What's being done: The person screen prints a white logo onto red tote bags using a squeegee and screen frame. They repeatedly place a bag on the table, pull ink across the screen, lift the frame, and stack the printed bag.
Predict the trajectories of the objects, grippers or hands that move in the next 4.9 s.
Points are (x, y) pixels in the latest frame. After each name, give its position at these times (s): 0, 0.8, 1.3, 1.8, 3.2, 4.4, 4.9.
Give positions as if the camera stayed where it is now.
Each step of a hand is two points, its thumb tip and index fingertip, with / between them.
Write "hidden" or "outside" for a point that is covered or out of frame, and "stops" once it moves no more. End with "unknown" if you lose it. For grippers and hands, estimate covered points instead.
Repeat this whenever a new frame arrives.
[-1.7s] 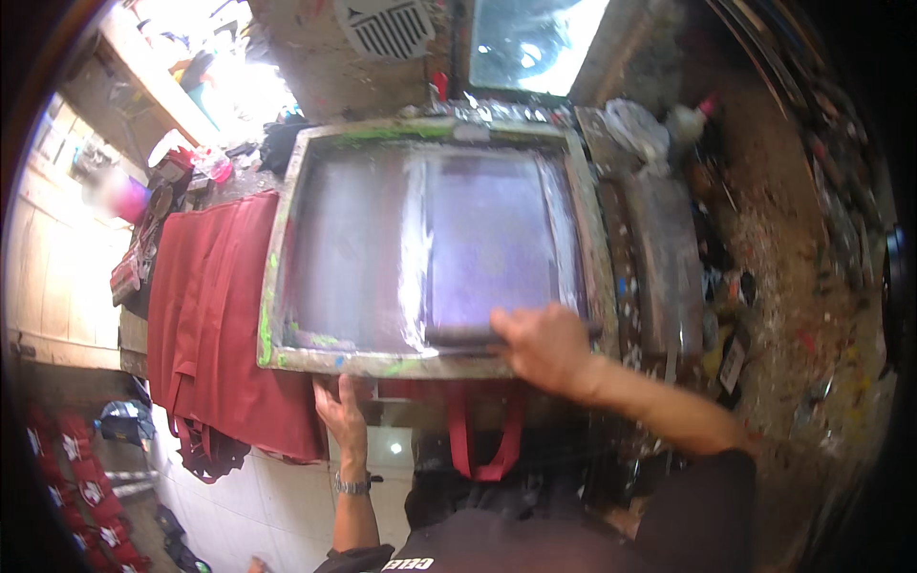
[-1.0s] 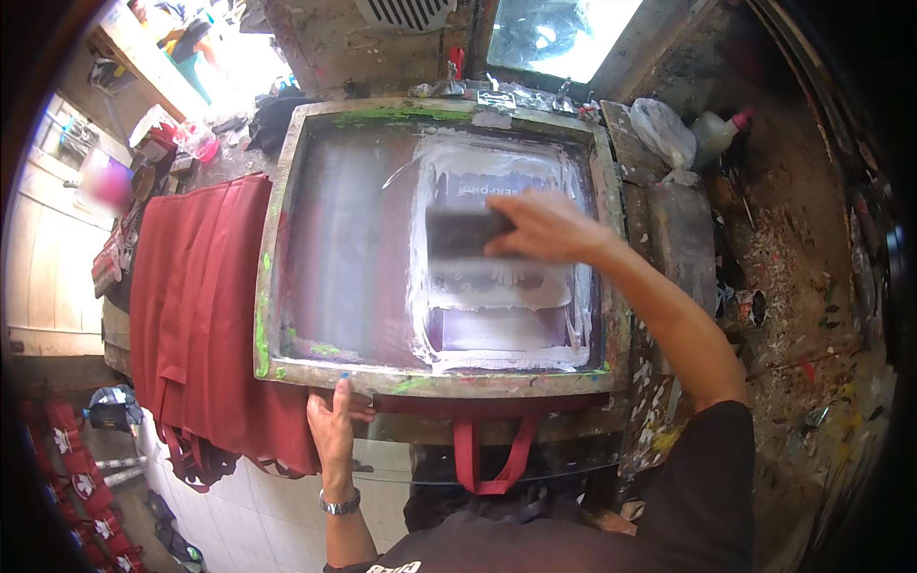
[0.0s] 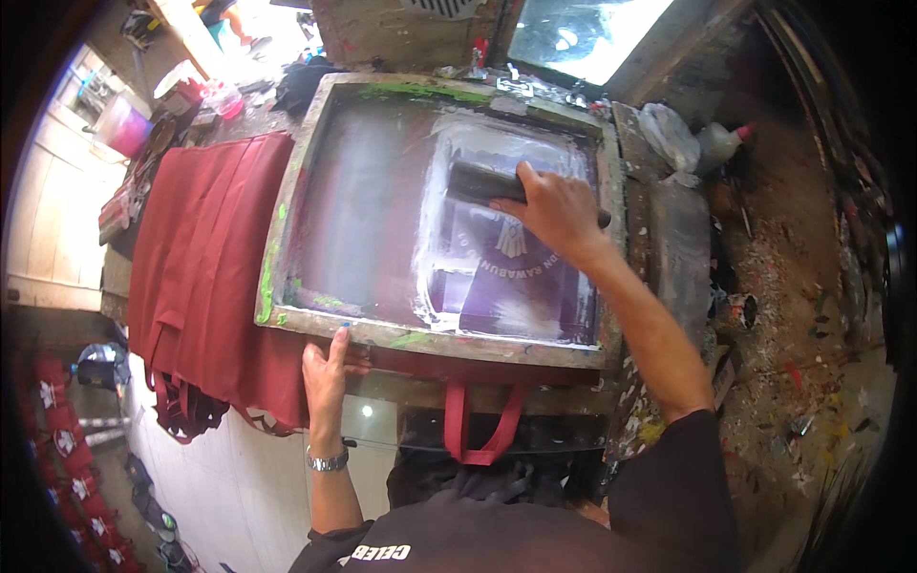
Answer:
wooden screen printing frame: (441, 218) (442, 223) (445, 225) (445, 237) (459, 4) hidden hidden
dark squeegee: (523, 193) (520, 109) (520, 209) (520, 267) outside hidden hidden
red tote bag: (480, 375) (480, 375) (480, 375) (480, 375) (162, 310) (89, 334) hidden
red tote bag: (208, 272) (208, 272) (208, 272) (208, 272) (208, 272) (436, 287) (487, 258)
left hand: (343, 326)/(334, 342) (337, 335)/(333, 350) (338, 333)/(330, 349) (333, 343)/(329, 350) (96, 375)/(89, 376) (513, 315)/(521, 269) (569, 375)/(578, 322)
right hand: (495, 207)/(526, 186) (492, 122)/(510, 107) (510, 212)/(514, 207) (501, 275)/(518, 258) outside unknown

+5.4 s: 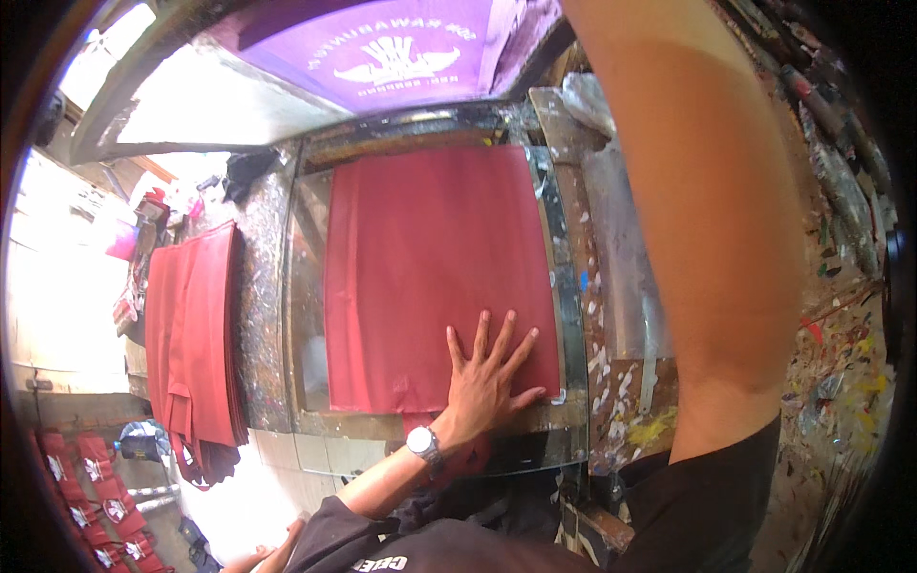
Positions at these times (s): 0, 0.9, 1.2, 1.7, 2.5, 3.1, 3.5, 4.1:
wooden screen printing frame: (322, 69) (394, 260) (383, 258) (383, 258) (383, 258) (362, 172) (337, 65) (330, 65)
dark squeegee: hidden (449, 332) (448, 365) (421, 153) (432, 353) (332, 82) outside outside
red tote bag: (437, 279) (436, 407) (436, 407) (436, 407) (436, 407) (436, 407) (380, 298) (140, 372)
left hand: (542, 392)/(535, 332) (354, 386)/(326, 374) (392, 380)/(392, 369) (387, 164)/(374, 148) (350, 390)/(312, 344) (247, 252)/(211, 247) (291, 266)/(289, 259) (177, 393)/(178, 384)
right hand: outside (484, 343)/(501, 322) (501, 365)/(503, 354) (456, 162)/(466, 143) (468, 361)/(479, 331) (309, 104)/(401, 31) outside outside

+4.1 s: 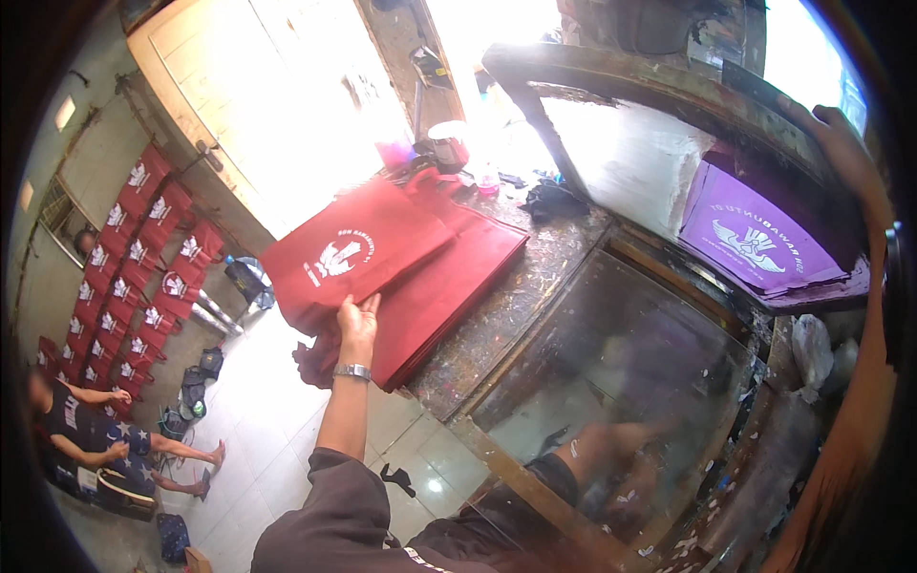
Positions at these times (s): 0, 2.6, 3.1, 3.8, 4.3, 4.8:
wooden screen printing frame: (681, 179) hidden (700, 199) (631, 359) stops
dark squeegee: (781, 103) hidden (766, 121) (635, 444) (677, 377) (667, 400)
red tote bag: (351, 251) (255, 294) hidden hidden hidden hidden
red tote bag: (444, 294) (660, 413) (650, 407) (594, 484) stops
left hand: (358, 292)/(364, 287) (600, 516)/(637, 478) (608, 513)/(642, 469) (565, 431)/(567, 389) (639, 358)/(645, 342) (632, 379)/(635, 364)

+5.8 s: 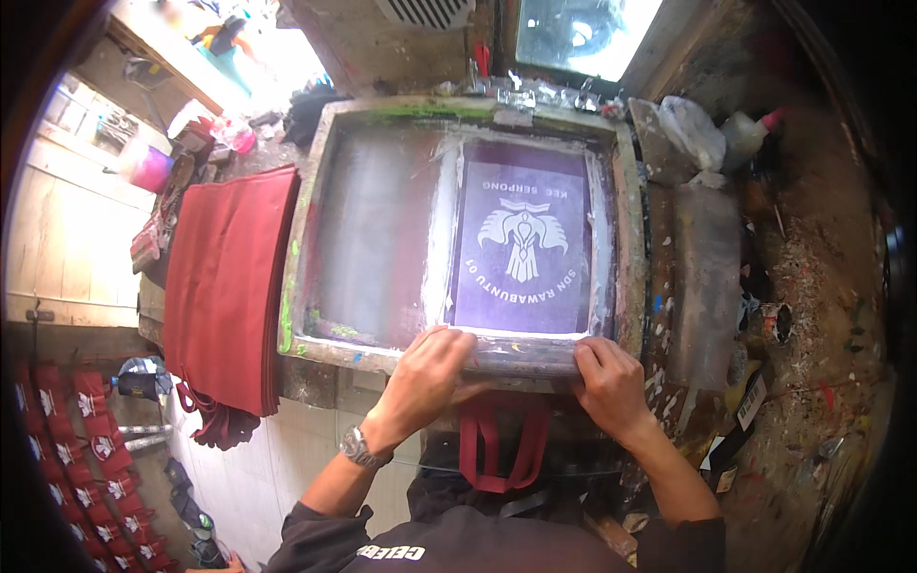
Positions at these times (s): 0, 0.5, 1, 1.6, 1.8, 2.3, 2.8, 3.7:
wooden screen printing frame: (458, 236) (471, 220) (476, 24) (448, 4) (454, 1) outside outside (476, 6)
dark squeegee: (523, 355) (524, 334) (549, 50) outside outside hidden outside hidden
red tote bag: (502, 401) (502, 401) (505, 268) (196, 275) (211, 285) stops
left hand: (474, 379)/(457, 352) (374, 350)/(322, 305) (414, 214)/(404, 193) (148, 332)/(118, 350) (377, 134)/(241, 108) (372, 144)/(355, 124) (352, 351)/(345, 356) (305, 336)/(295, 327)
right hand: (572, 377)/(580, 357) (525, 344)/(591, 308) unknown

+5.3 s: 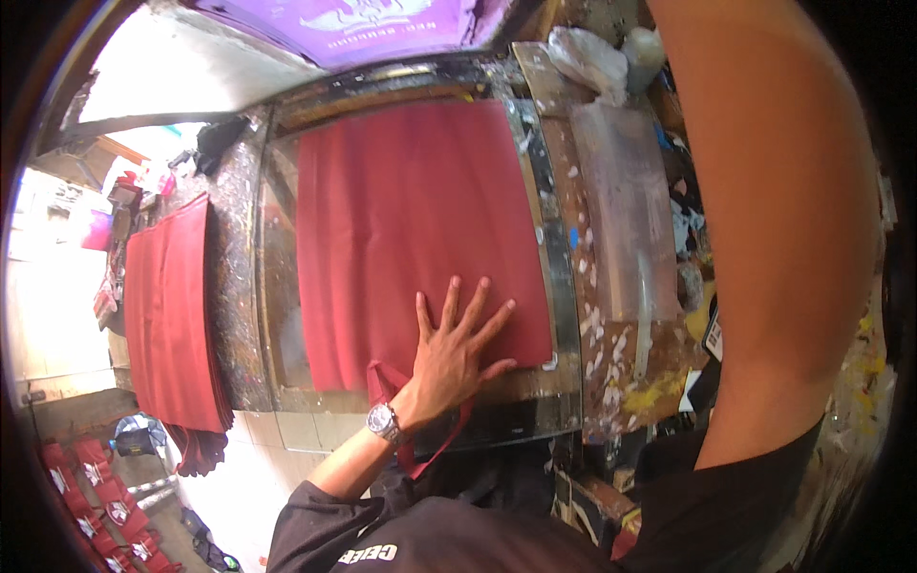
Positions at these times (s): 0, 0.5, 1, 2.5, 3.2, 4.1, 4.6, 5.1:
wooden screen printing frame: hidden hidden (307, 227) (359, 223) (357, 215) (226, 76) outside outside
dark squeegee: hidden hidden (361, 267) (407, 92) (427, 296) outside hidden hidden
red tote bag: (418, 246) (418, 242) (400, 372) (400, 372) (400, 372) (404, 235) (155, 312) (137, 328)
left hand: (512, 362)/(512, 304) (516, 366)/(514, 304) (211, 338)/(220, 325) (273, 356)/(283, 374) (267, 338)/(287, 350) (322, 208)/(308, 184) (116, 371)/(100, 369) (347, 11)/outside

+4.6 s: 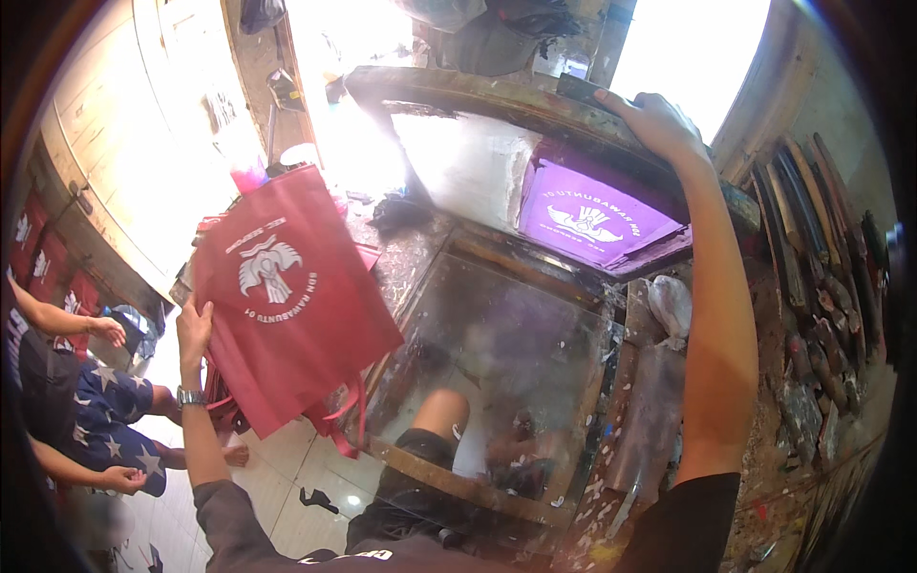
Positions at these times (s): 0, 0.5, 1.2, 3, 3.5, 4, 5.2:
wooden screen printing frame: (537, 175) (536, 165) (552, 167) hidden (527, 198) (540, 217) (469, 346)
dark squeegee: (623, 107) (613, 88) (620, 95) hidden hidden (605, 149) (543, 318)
red tote bag: (278, 310) (278, 310) (278, 310) (506, 382) (506, 383) (510, 379) (464, 470)
left hand: (208, 298)/(194, 282) (557, 214)/(508, 153) (542, 237)/(517, 182) (529, 489)/(551, 454) (535, 494)/(554, 460) (535, 472)/(546, 429) (379, 397)/(374, 422)
right hand: (589, 94)/(631, 119) (589, 81)/(628, 94) (588, 83)/(629, 99) unknown

